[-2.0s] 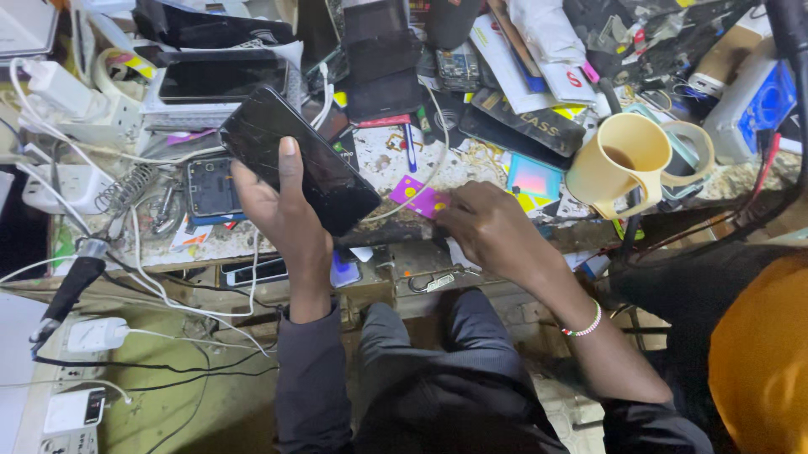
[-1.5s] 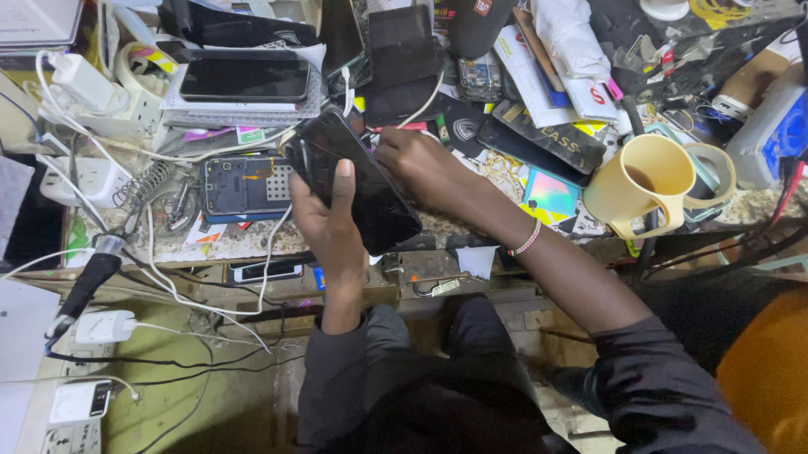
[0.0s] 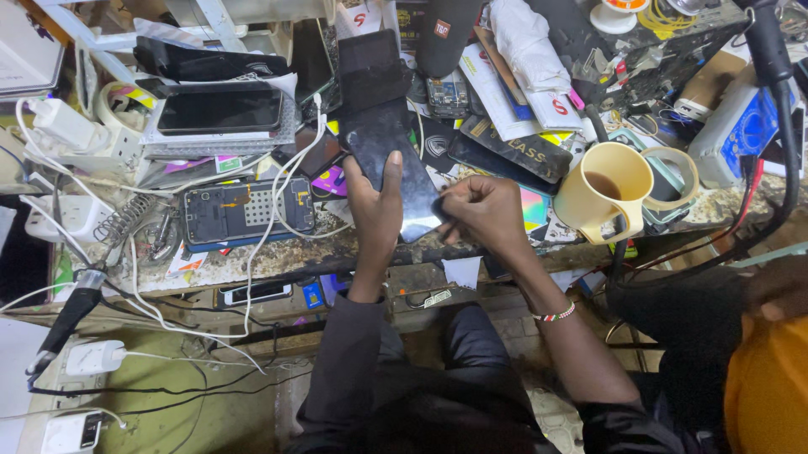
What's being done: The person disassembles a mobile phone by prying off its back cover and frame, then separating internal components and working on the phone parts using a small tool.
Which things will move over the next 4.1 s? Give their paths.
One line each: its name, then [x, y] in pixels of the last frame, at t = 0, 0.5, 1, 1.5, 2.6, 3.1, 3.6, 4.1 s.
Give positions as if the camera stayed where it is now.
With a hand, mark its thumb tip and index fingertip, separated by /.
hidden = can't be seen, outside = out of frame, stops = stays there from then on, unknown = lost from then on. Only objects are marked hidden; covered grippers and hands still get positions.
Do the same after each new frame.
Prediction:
dark smartphone with cracked screen: [393, 170] [399, 166] [398, 168] [394, 171] [402, 268] [401, 327] [389, 292] [399, 272]
small SIM card tray: hidden hidden [439, 203] [454, 202] hidden [436, 220] stops
left hand: [394, 152]/[374, 142] [423, 187]/[391, 138] [421, 189]/[388, 135] [417, 190]/[382, 140] [381, 252]/[397, 246] [351, 266]/[408, 281] [408, 300]/[344, 228] [435, 290]/[365, 210]
right hand: [446, 198]/[445, 200] [449, 199]/[438, 198] [453, 196]/[438, 199] [461, 195]/[454, 197] [406, 346]/[416, 311] [474, 315]/[445, 289] [457, 347]/[436, 319] [467, 326]/[449, 308]

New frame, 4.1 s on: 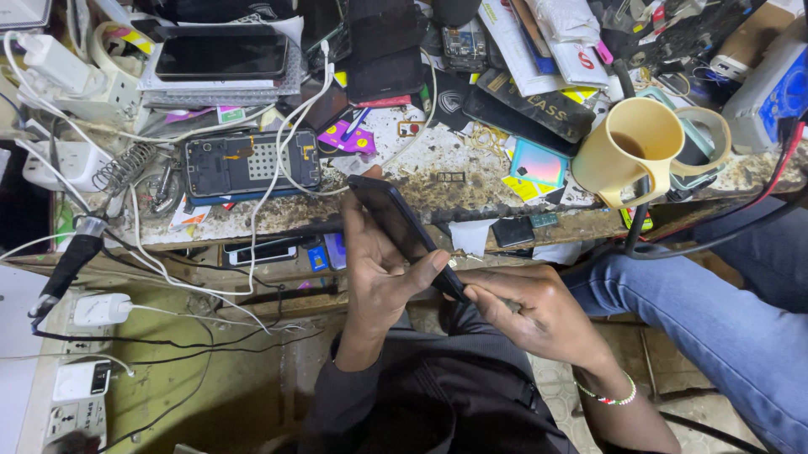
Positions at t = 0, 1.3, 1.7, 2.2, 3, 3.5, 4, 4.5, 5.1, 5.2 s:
dark smartphone with cracked screen: [407, 236] [441, 201] [424, 178] [418, 181] [422, 179] [433, 164] [448, 139] [461, 128] [469, 150] [463, 152]
left hand: [445, 256]/[373, 168] [475, 206]/[440, 149] [459, 178]/[412, 126] [453, 172]/[401, 123] [462, 174]/[408, 123] [448, 135]/[429, 129] [441, 74]/[422, 118] [463, 81]/[439, 120] [501, 114]/[447, 133] [501, 113]/[445, 136]
right hand: [476, 295]/[457, 276] [481, 226]/[483, 219] [475, 233]/[464, 206] [473, 234]/[462, 205] [473, 228]/[470, 212] [472, 191]/[470, 165] [481, 131]/[472, 123] [505, 128]/[496, 112] [510, 165]/[484, 154] [512, 169]/[484, 155]

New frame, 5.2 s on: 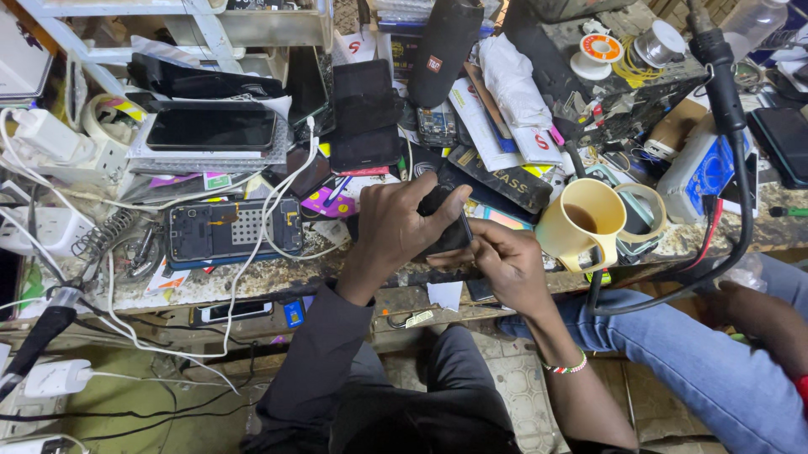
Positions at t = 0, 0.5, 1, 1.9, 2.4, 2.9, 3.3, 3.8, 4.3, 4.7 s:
dark smartphone with cracked screen: [437, 224] [417, 230] [422, 229] [407, 211] [406, 211] [408, 210] [422, 210] [423, 208] [439, 211] [444, 211]
left hand: [468, 194]/[421, 211] [481, 210]/[441, 213] [474, 203]/[442, 223] [423, 191]/[362, 173] [434, 194]/[350, 166] [443, 203]/[360, 151] [459, 211]/[377, 137] [456, 187]/[398, 124] [439, 176]/[422, 136] [463, 226]/[436, 147]
right hand: [481, 238]/[456, 225] [479, 247]/[480, 260] [480, 241]/[469, 231] [458, 246]/[454, 224] [468, 251]/[459, 235] [462, 262]/[445, 249] [468, 260]/[470, 272] [453, 251]/[450, 243] [459, 213]/[454, 215] [475, 207]/[465, 191]

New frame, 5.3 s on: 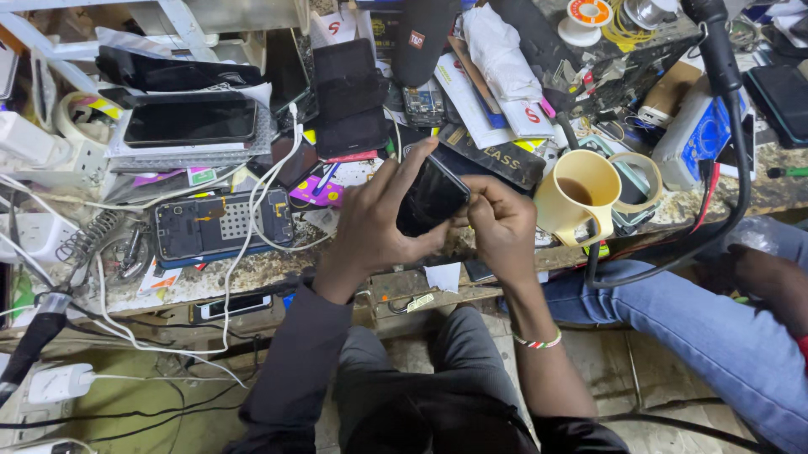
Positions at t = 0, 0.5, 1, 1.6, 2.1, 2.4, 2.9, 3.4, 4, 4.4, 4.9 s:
dark smartphone with cracked screen: [428, 198] [436, 205] [422, 179] [384, 189] [376, 186] [384, 195] [383, 189] [388, 192] [381, 190] [392, 196] [387, 197]
left hand: [445, 222]/[430, 136] [426, 250]/[452, 162] [421, 216]/[407, 86] [407, 171]/[344, 153] [395, 168]/[330, 163] [404, 177]/[339, 180] [395, 166]/[349, 160] [403, 172]/[351, 159] [395, 167]/[335, 165] [410, 180]/[349, 164] [386, 166]/[369, 157]
right hand: [479, 192]/[461, 187] [474, 190]/[460, 202] [477, 188]/[452, 182] [429, 223]/[425, 198] [432, 222]/[424, 200] [443, 220]/[436, 202] [433, 222]/[425, 198] [426, 225]/[430, 202] [437, 219]/[424, 193] [451, 208]/[437, 205] [427, 228]/[425, 205]

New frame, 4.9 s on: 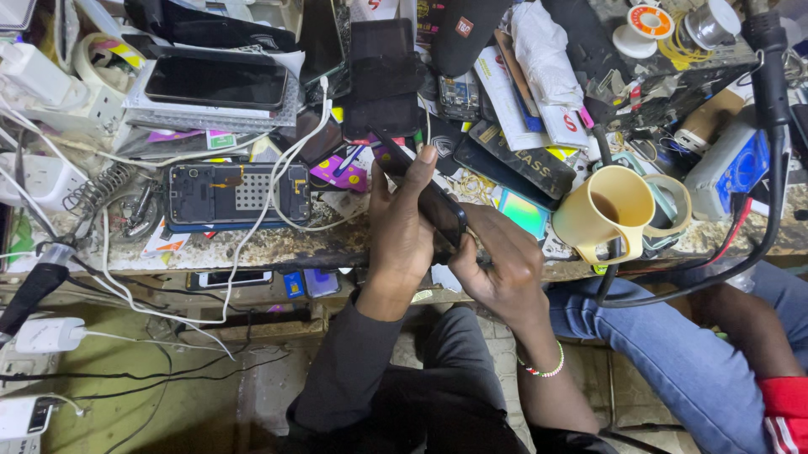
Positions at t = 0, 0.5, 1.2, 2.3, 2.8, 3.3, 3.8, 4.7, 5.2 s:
dark smartphone with cracked screen: [423, 192] [422, 189] [418, 173] [415, 172] [419, 181] [388, 190] [403, 281] [373, 369] [381, 345]
left hand: [427, 159]/[407, 146] [427, 155]/[404, 138] [431, 148]/[407, 118] [426, 144]/[401, 128] [431, 158]/[370, 160] [395, 170]/[356, 154] [369, 284]/[367, 285] [324, 347]/[406, 353] [341, 325]/[413, 304]
right hand: [461, 231]/[464, 206] [467, 234]/[470, 197] [451, 230]/[455, 198] [460, 216]/[457, 186] [461, 215]/[459, 193] [433, 247]/[434, 217] [448, 323]/[454, 288] [460, 185]/[455, 171] [459, 183]/[459, 176]

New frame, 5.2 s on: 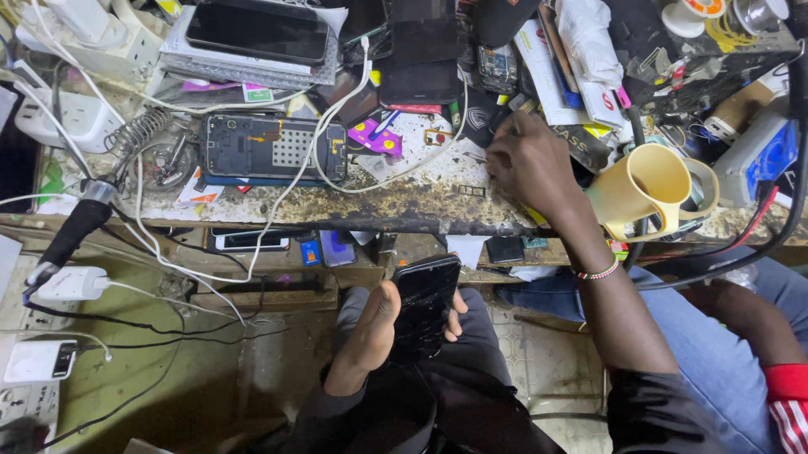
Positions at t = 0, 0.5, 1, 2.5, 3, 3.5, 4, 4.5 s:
dark smartphone with cracked screen: [420, 309] [429, 287] [444, 295] [464, 373] [490, 393] [482, 381] stops
left hand: [385, 286]/[451, 272] [397, 270]/[461, 252] [408, 320]/[477, 263] [459, 396]/[500, 343] [475, 404]/[510, 385] [466, 402]/[514, 355] [461, 402]/[512, 356] [479, 400]/[501, 345]
right hand: [497, 158]/[498, 151] [470, 153]/[480, 149] [478, 128]/[484, 129] [536, 377]/[543, 358] [513, 396]/[519, 372] [525, 377]/[516, 349] [515, 379]/[507, 359] [555, 402]/[514, 362]

